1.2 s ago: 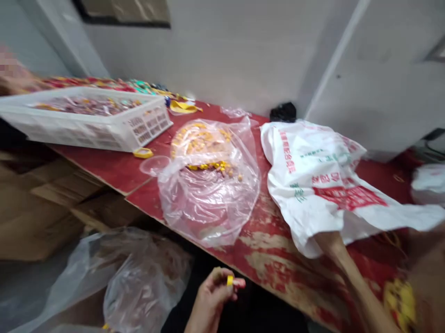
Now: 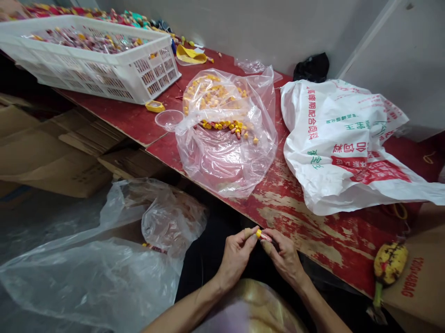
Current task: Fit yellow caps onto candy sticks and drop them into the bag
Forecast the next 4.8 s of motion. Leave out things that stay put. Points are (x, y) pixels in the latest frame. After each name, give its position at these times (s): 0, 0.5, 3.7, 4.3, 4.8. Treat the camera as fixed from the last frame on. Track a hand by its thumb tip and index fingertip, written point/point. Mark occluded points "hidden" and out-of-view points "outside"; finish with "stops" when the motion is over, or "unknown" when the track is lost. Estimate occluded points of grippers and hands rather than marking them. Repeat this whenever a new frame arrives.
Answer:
yellow-capped candy stick: (262, 236) (239, 264) hidden hidden hidden
yellow-capped candy stick: hidden hidden (252, 186) (273, 222) (271, 228)
clear plastic tube: (268, 240) (245, 265) hidden hidden hidden
clear plastic tube: hidden hidden hidden (297, 226) (277, 231)
left hand: (259, 232)/(263, 233) (244, 211)/(255, 246) (252, 186)/(246, 181) (273, 224)/(268, 217) (270, 228)/(271, 221)
right hand: (264, 241)/(260, 235) (244, 270)/(237, 264) unknown

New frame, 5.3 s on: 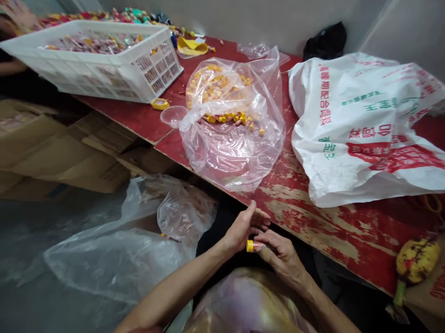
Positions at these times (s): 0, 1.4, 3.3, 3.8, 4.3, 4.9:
yellow-capped candy stick: (254, 246) (230, 248) hidden hidden hidden hidden
yellow-capped candy stick: hidden hidden hidden (234, 155) (258, 185) (286, 212)
clear plastic tube: (261, 247) (234, 247) hidden hidden hidden hidden
white printed woven sack: (362, 125) (362, 125) (362, 125) (362, 125) (368, 127) (384, 130)
left hand: (256, 202)/(268, 221) (232, 228)/(242, 239) (242, 150)/(247, 150) (236, 157)/(236, 155) (259, 189)/(251, 181) (285, 214)/(279, 209)
right hand: (258, 246)/(253, 244) (239, 240)/(233, 242) unknown

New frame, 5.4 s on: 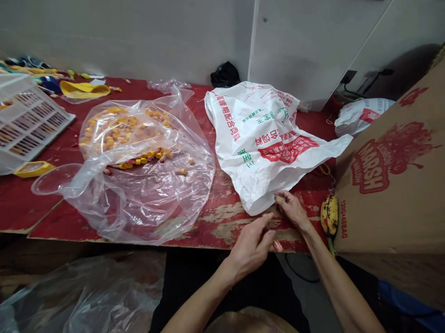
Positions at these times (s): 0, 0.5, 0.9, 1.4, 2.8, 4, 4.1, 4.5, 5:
yellow-capped candy stick: (277, 246) hidden hidden hidden (224, 228) (216, 279) (215, 279) (199, 268) outside
clear plastic tube: hidden (272, 210) (276, 213) (287, 238) (249, 230) (221, 278) (220, 279) (205, 268) hidden
left hand: (270, 227)/(273, 214) (259, 206)/(264, 197) (257, 205)/(263, 203) unknown
right hand: (275, 198)/(273, 196) (275, 208)/(271, 214) (279, 218)/(277, 215) (286, 222)/(278, 232) (254, 232)/(256, 226) (220, 281)/(213, 279) (219, 282)/(212, 280) (204, 272)/(201, 267) (269, 209)/(273, 200)

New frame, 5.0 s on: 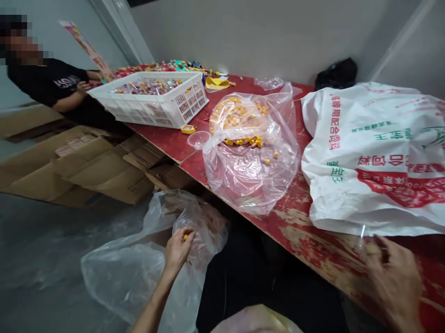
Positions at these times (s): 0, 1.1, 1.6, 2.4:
yellow-capped candy stick: hidden hidden (279, 221) (273, 267)
clear plastic tube: (362, 237) (328, 236) (300, 238) (280, 269)
right hand: (367, 242)/(369, 234) (338, 238)/(332, 232) (301, 235)/(297, 228) (277, 271)/(269, 267)

